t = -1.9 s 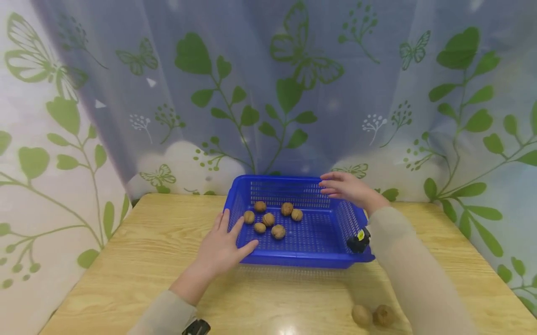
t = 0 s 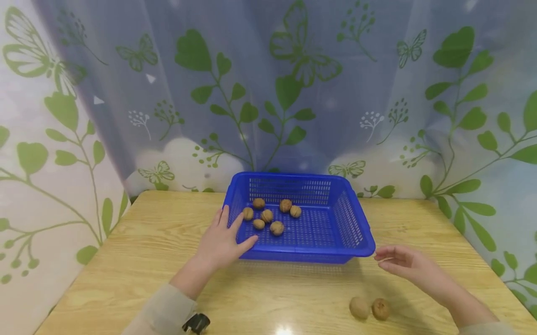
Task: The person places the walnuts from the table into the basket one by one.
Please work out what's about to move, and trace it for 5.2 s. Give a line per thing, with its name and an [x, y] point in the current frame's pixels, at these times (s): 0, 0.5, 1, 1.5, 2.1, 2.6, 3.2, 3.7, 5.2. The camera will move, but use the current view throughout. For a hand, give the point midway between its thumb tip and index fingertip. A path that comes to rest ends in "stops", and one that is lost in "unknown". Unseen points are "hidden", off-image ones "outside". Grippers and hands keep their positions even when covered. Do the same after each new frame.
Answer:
golden brown walnut: [381, 308] [381, 308] [380, 307] [381, 292] [382, 287] [384, 282] [390, 267] [381, 237] [318, 179]
right hand: [372, 254] [372, 290] [374, 299] [377, 287] [378, 281] [379, 274] [382, 259] [368, 230] [316, 181]

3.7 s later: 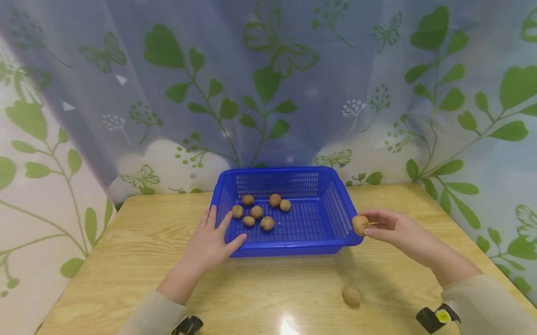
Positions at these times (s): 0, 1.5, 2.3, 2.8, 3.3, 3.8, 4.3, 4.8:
golden brown walnut: [361, 225] [297, 171] [300, 198] stops
right hand: [355, 219] [304, 175] [307, 171] [327, 184] [351, 211] [359, 228] [358, 259] [348, 285]

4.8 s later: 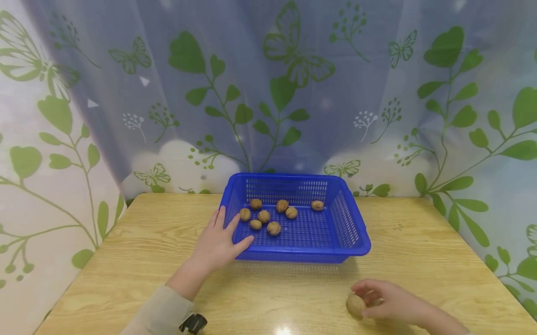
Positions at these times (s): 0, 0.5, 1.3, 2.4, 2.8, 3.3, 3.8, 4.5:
pale tan walnut: [356, 305] [355, 305] [372, 277] [359, 233] [344, 218] [320, 192] [315, 192] [303, 215]
right hand: [352, 294] [348, 297] [364, 268] [354, 227] [338, 213] [315, 189] [310, 190] [311, 184]

